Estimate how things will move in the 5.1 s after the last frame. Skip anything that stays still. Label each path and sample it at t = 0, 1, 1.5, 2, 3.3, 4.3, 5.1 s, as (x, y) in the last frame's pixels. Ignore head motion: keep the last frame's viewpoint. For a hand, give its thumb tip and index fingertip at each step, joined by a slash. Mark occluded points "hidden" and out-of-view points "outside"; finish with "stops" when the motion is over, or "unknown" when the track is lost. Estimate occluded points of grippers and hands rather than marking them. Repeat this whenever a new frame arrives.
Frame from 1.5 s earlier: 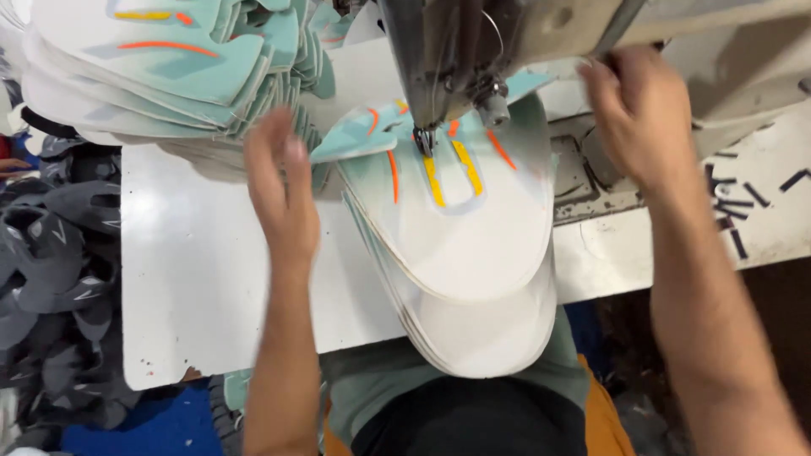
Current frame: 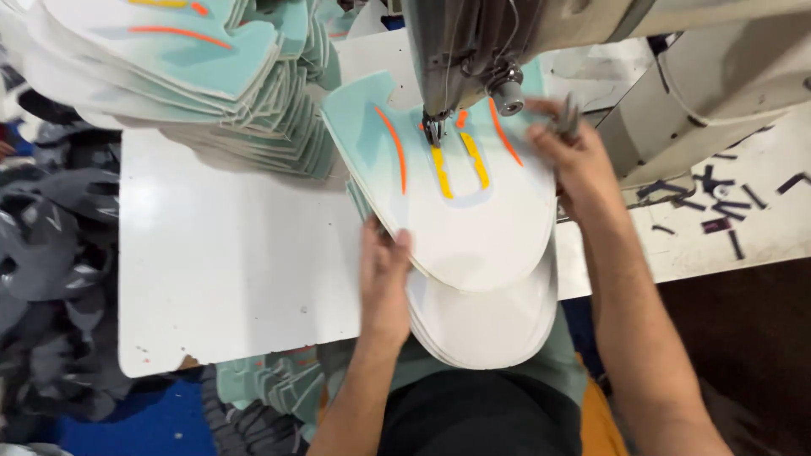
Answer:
white and mint shoe upper: (461, 185) (458, 133) (469, 136) (459, 128) (453, 90) (435, 87) (435, 87)
white and mint shoe upper: (482, 322) (482, 322) (482, 322) (482, 322) (482, 322) (462, 256) (461, 197)
small metal thread snips: (568, 120) (564, 106) (515, 242) (541, 212) hidden (567, 228) (570, 164)
left hand: (404, 231)/(388, 199) (417, 156)/(406, 135) (429, 196)/(421, 176) (419, 189)/(417, 166) (324, 179)/(321, 157) (399, 249)/(390, 215) (402, 180)/(389, 155)
right hand: (541, 125)/(542, 99) (525, 114)/(524, 101) (506, 238)/(508, 218) (527, 213)/(527, 173) (572, 125)/(568, 105) (527, 242)/(534, 206) (533, 165)/(531, 145)

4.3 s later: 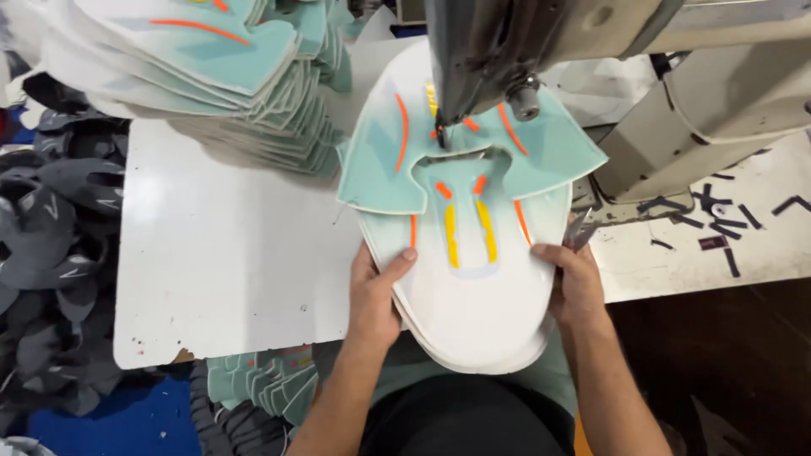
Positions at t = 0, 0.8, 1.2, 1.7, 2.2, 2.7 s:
white and mint shoe upper: (454, 117) (454, 117) (454, 117) (450, 78) (154, 13) (189, 11)
white and mint shoe upper: (471, 260) (472, 200) (483, 199) (483, 199) (477, 194) (475, 196)
small metal thread snips: (578, 232) (581, 167) (584, 165) (590, 162) (595, 159) (581, 146)
left hand: (410, 252)/(401, 218) (413, 183)/(400, 158) (380, 95)/(353, 59) (411, 59)/(395, 39) (218, 56)/(165, 29) (444, 227)/(389, 190)
right hand: (538, 245)/(544, 209) (543, 168)/(541, 149) (594, 65)/(605, 69) (499, 121)/(512, 64) (553, 149)/(583, 114) (530, 155)/(530, 136)

